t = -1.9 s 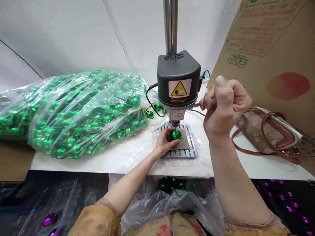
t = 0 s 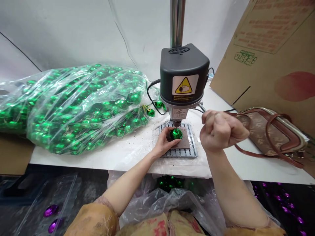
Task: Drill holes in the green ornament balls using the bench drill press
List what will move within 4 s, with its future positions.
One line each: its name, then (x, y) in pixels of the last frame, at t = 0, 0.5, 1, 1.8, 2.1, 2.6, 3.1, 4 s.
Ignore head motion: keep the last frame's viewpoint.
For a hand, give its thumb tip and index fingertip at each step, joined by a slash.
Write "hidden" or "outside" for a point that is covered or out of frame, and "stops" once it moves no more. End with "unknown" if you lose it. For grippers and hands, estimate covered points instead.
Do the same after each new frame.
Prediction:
green ornament ball: (177, 134) (172, 179) hidden hidden hidden hidden hidden hidden
green ornament ball: (151, 113) (151, 113) (149, 113) (160, 127) (169, 129) (176, 133) stops
drill press feed lever: (206, 113) (207, 102) (206, 102) (207, 103) (208, 103) (208, 104) (208, 104) (206, 112)
left hand: (181, 140)/(175, 130) (179, 188)/(176, 173) (152, 120)/(156, 116) (158, 123)/(157, 120) (170, 130)/(167, 122) (178, 137)/(174, 126) (181, 139)/(175, 129) (181, 139)/(175, 130)
right hand: (215, 116)/(220, 134) (223, 70)/(226, 99) (229, 72)/(226, 100) (229, 73)/(224, 102) (229, 75)/(224, 102) (231, 75)/(224, 103) (229, 77)/(225, 104) (217, 113)/(220, 131)

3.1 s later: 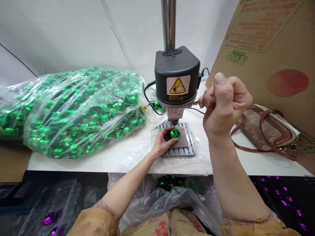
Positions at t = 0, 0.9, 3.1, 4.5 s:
green ornament ball: (156, 106) (156, 106) hidden (173, 135)
drill press feed lever: (201, 102) (200, 110) (197, 100) (201, 102)
right hand: (219, 76)/(217, 102) (210, 110)/(215, 127) (213, 77)/(215, 102) (217, 76)/(216, 103)

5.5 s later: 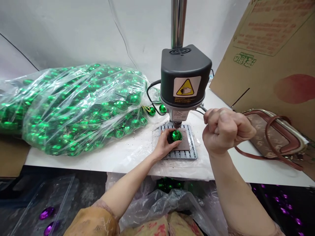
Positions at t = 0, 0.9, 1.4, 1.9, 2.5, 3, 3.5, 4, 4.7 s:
green ornament ball: (176, 136) (173, 146) hidden hidden hidden hidden hidden hidden hidden
green ornament ball: (163, 109) (163, 109) (163, 109) (161, 117) (157, 128) (172, 133) (176, 137) stops
drill press feed lever: (206, 113) (209, 103) (207, 103) (206, 102) (209, 104) (210, 105) (210, 105) (209, 111) (206, 115)
left hand: (181, 141)/(175, 130) (179, 152)/(172, 142) (152, 144)/(158, 141) unknown
right hand: (221, 113)/(223, 132) (225, 68)/(229, 98) (231, 72)/(230, 100) (232, 73)/(230, 102) (233, 73)/(230, 101) (233, 72)/(229, 102) (233, 74)/(229, 103) (229, 101)/(227, 125) (217, 119)/(224, 136)

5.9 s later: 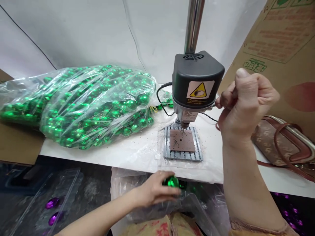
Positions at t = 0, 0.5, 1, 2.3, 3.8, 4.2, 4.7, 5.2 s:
green ornament ball: hidden hidden hidden (181, 136) (182, 137) (183, 137) (170, 190) hidden
drill press feed lever: (219, 103) (217, 102) (217, 100) (223, 103) (215, 116) (216, 115) (219, 108) (218, 108)
left hand: (171, 196)/(179, 188) (161, 120)/(165, 119) unknown
right hand: (240, 71)/(239, 98) (240, 73)/(238, 100) (238, 73)/(237, 101) (251, 66)/(240, 97) (227, 119)/(230, 135) (232, 111)/(234, 131) (241, 83)/(239, 108) (242, 85)/(239, 109)

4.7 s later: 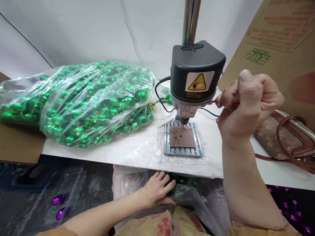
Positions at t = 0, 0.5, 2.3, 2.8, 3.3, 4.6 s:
clear plastic bag of green balls: (88, 104) (85, 104) (86, 94) (89, 101) (80, 99) (68, 101)
left hand: (178, 202)/(179, 187) (140, 123)/(136, 115) (83, 80)/(81, 88) (102, 108)/(95, 103) (127, 120)/(122, 110) (150, 119)/(153, 121)
right hand: (244, 73)/(241, 101) (244, 75)/(241, 102) (236, 79)/(240, 103) unknown

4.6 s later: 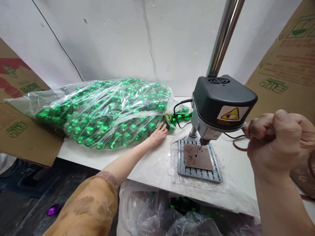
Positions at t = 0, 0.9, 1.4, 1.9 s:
green ornament ball: (172, 121) (172, 121) (169, 125) (168, 135)
left hand: (164, 134)/(166, 135) (170, 131)/(170, 132) (168, 134)/(172, 129) (166, 146)/(172, 138)

